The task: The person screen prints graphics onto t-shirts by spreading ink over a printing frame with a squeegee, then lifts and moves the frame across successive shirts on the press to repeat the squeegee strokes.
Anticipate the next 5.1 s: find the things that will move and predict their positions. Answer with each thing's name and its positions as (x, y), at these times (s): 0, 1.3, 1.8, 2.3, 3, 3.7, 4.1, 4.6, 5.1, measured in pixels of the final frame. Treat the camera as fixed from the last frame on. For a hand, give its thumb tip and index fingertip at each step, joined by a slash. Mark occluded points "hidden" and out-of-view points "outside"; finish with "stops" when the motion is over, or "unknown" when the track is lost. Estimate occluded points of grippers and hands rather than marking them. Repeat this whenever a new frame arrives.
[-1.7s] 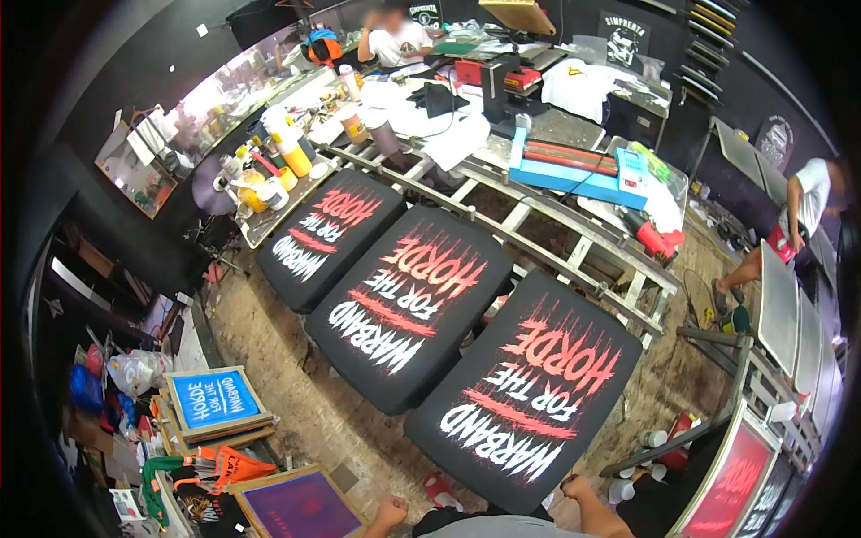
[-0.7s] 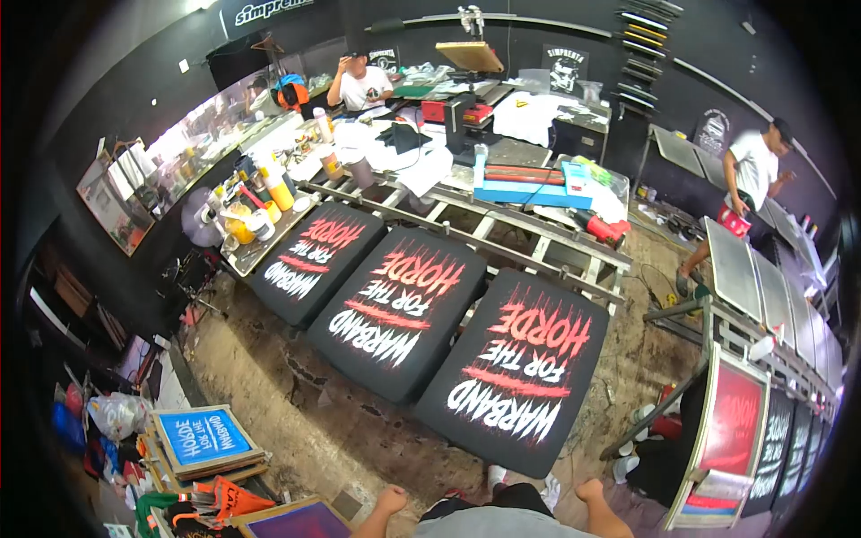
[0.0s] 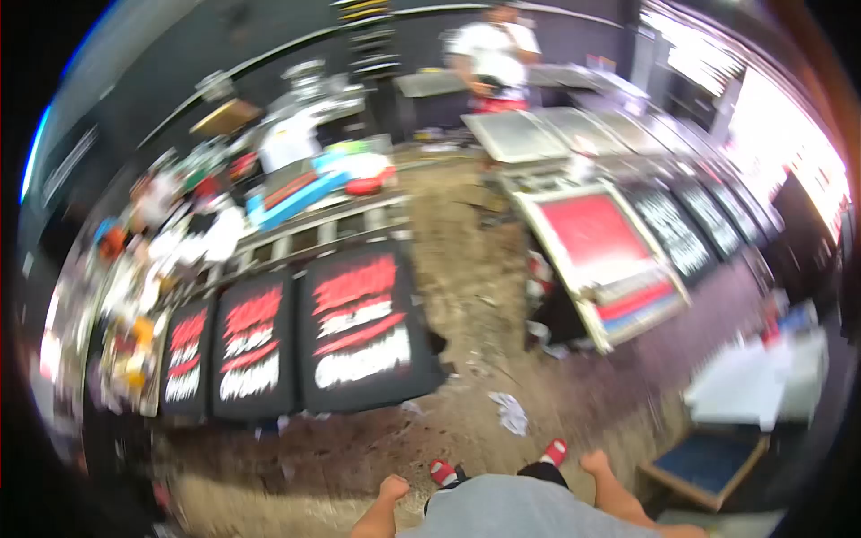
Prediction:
metal screen printing frame with red ink: (601, 256) (601, 256) (601, 265) (597, 267) stops
squeegee with metal handle and wooden ends: (627, 285) (627, 285) (627, 285) (627, 285) (627, 285) (627, 285) (632, 282) (648, 309) (612, 251)
left hand: (406, 481)/(405, 482) (593, 329)/(587, 337) (595, 323)/(589, 332) (596, 327)/(586, 337) (590, 336)/(583, 341) (581, 325)/(576, 328) (613, 280)/(605, 261) (623, 312)/(616, 305) (584, 253)/(581, 248)
right hand: (584, 455)/(588, 456) (692, 292)/(689, 296) (684, 283)/(681, 294) (681, 288)/(681, 298) (681, 295)/(681, 301) (683, 286)/(687, 289) (658, 263)/(654, 250) (678, 288)/(669, 283) (649, 235)/(644, 234)

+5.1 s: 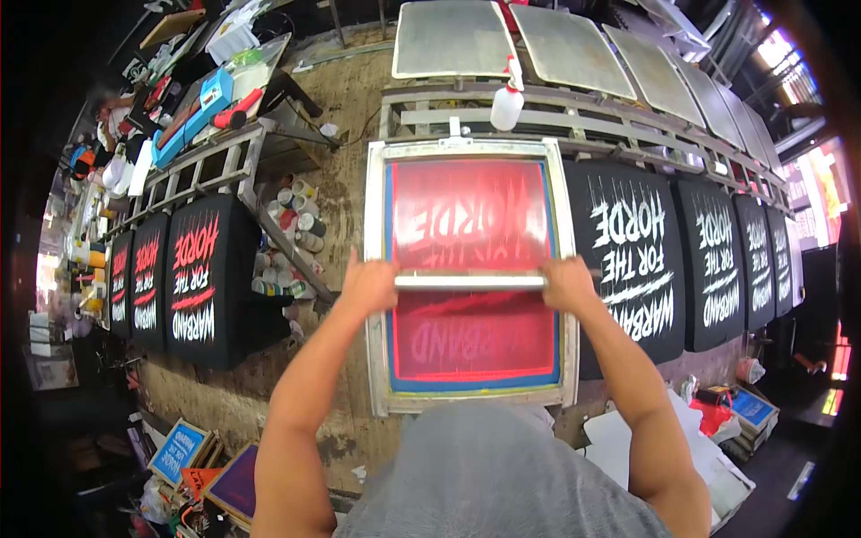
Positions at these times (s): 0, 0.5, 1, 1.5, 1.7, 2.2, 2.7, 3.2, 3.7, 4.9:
squeegee with metal handle and wooden ends: (471, 280) (466, 161) (467, 210) (471, 308) (472, 353) (471, 261) (467, 169) (471, 258) (475, 373) (469, 201)
left hand: (384, 288)/(392, 274) (394, 169)/(397, 157) (393, 213)/(396, 208) (390, 316)/(395, 307) (392, 360)/(396, 349) (385, 269)/(389, 258) (395, 169)/(397, 162) (389, 261)/(394, 254) (395, 379)/(398, 365) (390, 207)/(396, 199)
right hand: (552, 284)/(545, 275) (537, 166)/(531, 158) (539, 213)/(534, 201) (541, 313)/(538, 295) (546, 353)/(539, 340) (551, 262)/(545, 254) (538, 173)/(530, 164) (541, 267)/(538, 247) (547, 370)/(540, 358) (541, 207)/(533, 195)

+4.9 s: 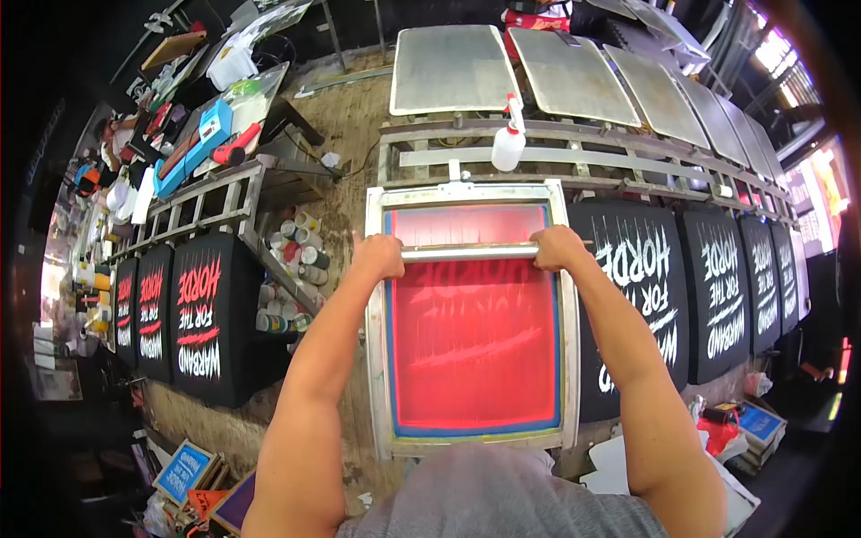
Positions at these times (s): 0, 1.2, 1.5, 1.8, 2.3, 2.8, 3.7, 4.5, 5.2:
metal screen printing frame with red ink: (474, 316) (474, 316) (474, 316) (475, 313) (472, 308) (474, 309) (607, 308) (619, 305) (622, 306)
squeegee with metal handle and wooden ends: (470, 252) (476, 417) (475, 381) (628, 365) stops
left hand: (389, 262)/(395, 252) (403, 435)/(401, 417) (408, 404)/(392, 369) (377, 425)/(360, 409) (386, 422)/(370, 409) (377, 415)/(377, 413) (557, 423)/(547, 421) (574, 415)/(562, 414) (585, 409)/(565, 400)
right hand: (543, 258)/(535, 244) (544, 431)/(540, 414) (544, 397)/(555, 374) (576, 414)/(586, 414) (576, 408)/(576, 408) (581, 409)/(580, 407) (700, 379)/(692, 378) (706, 371)/(698, 371) (701, 372)/(696, 374)

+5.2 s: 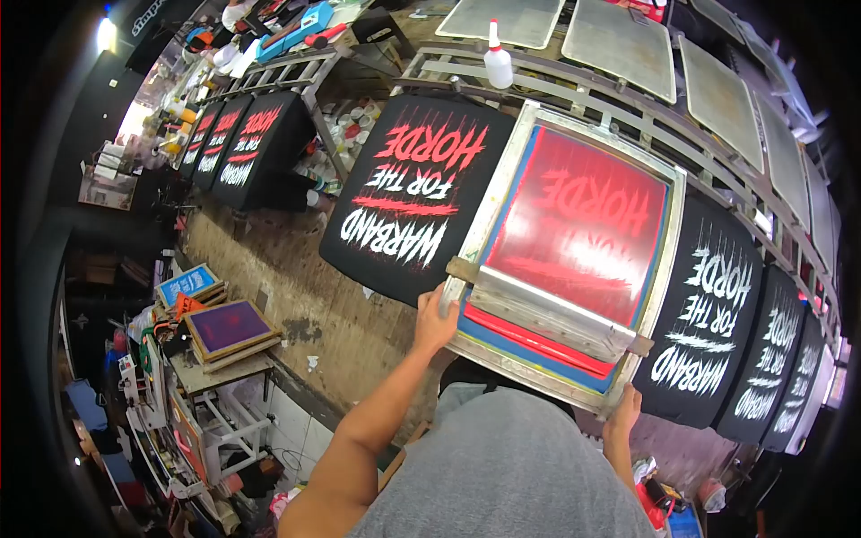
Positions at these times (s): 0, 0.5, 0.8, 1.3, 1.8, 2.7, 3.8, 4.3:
squeegee with metal handle and wooden ends: (552, 313) (552, 313) (552, 313) (552, 313) (552, 313) (552, 313) (547, 322) (602, 158)
left hand: (454, 300)/(442, 281) (459, 303)/(451, 280) (458, 303)/(450, 280) (457, 301)/(450, 281) (456, 304)/(447, 285) (448, 295)/(443, 277) (472, 290)/(484, 279) (539, 127)/(549, 122)
right hand: (628, 381)/(623, 383) (629, 378)/(623, 380) (626, 375)/(623, 380) (625, 375)/(622, 379) (625, 375)/(622, 379) (625, 374)/(629, 375) (614, 358)/(613, 343) (665, 187)/(662, 178)

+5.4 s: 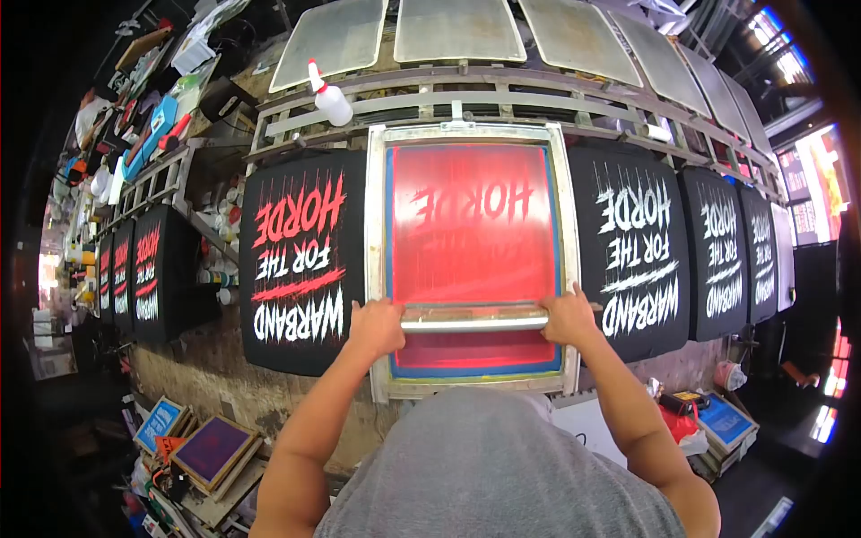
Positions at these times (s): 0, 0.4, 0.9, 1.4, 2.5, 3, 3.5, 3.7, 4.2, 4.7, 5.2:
squeegee with metal handle and wooden ends: (475, 319) (474, 366) (467, 149) (471, 202) (472, 256) (466, 157) (471, 221) (472, 257) (476, 348) (473, 318) (640, 317)
left hand: (391, 327)/(398, 312) (390, 368)/(394, 355) (393, 152)/(398, 141) (390, 203)/(395, 195) (381, 267)/(384, 255) (393, 155)/(394, 146) (387, 223)/(397, 210) (387, 261)/(396, 246) (394, 356)/(398, 345) (409, 348)/(401, 308) (386, 376)/(366, 359)
right hand: (550, 323)/(543, 305) (551, 362)/(546, 350) (542, 154)/(537, 148) (547, 204)/(536, 188) (555, 261)/(550, 252) (538, 152)/(530, 143) (544, 224)/(537, 207) (544, 264)/(540, 242) (544, 358)/(543, 337) (541, 337)/(544, 307) (571, 353)/(575, 358)

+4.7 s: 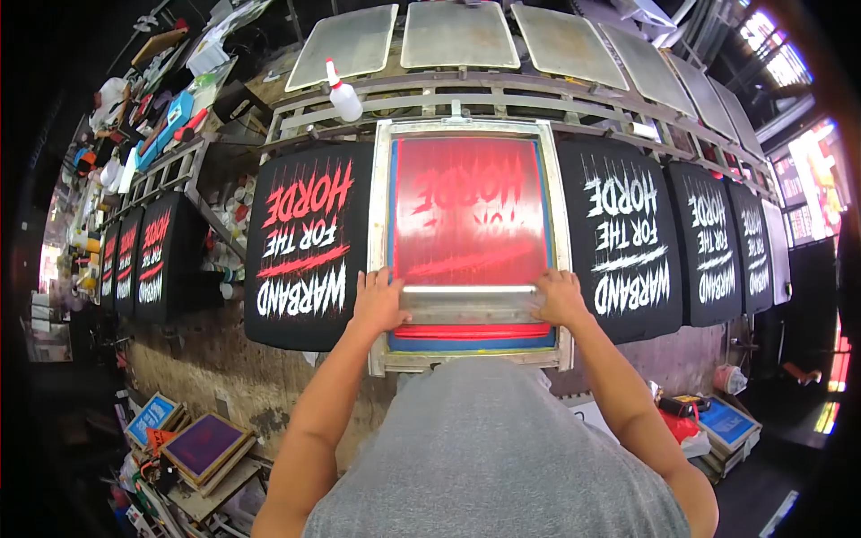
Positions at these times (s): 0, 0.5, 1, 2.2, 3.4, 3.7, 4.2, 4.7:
metal screen printing frame with red ink: (470, 242) (468, 240) (470, 238) (611, 243) (621, 242) stops
squeegee with metal handle and wooden ends: (470, 301) (634, 298) stops
left hand: (407, 315)/(401, 276) (384, 346)/(365, 333) (383, 346)/(366, 334) (557, 332)/(548, 339) (583, 324)/(559, 312) (578, 327)/(554, 313) (462, 372)/(456, 374) (435, 371)/(428, 370)
right hand: (534, 307)/(536, 278) (565, 327)/(570, 336) (565, 326)/(570, 334) (697, 312)/(683, 317) (694, 307)/(688, 311) (690, 305)/(684, 313) (637, 398)/(641, 402) (591, 412)/(594, 410)

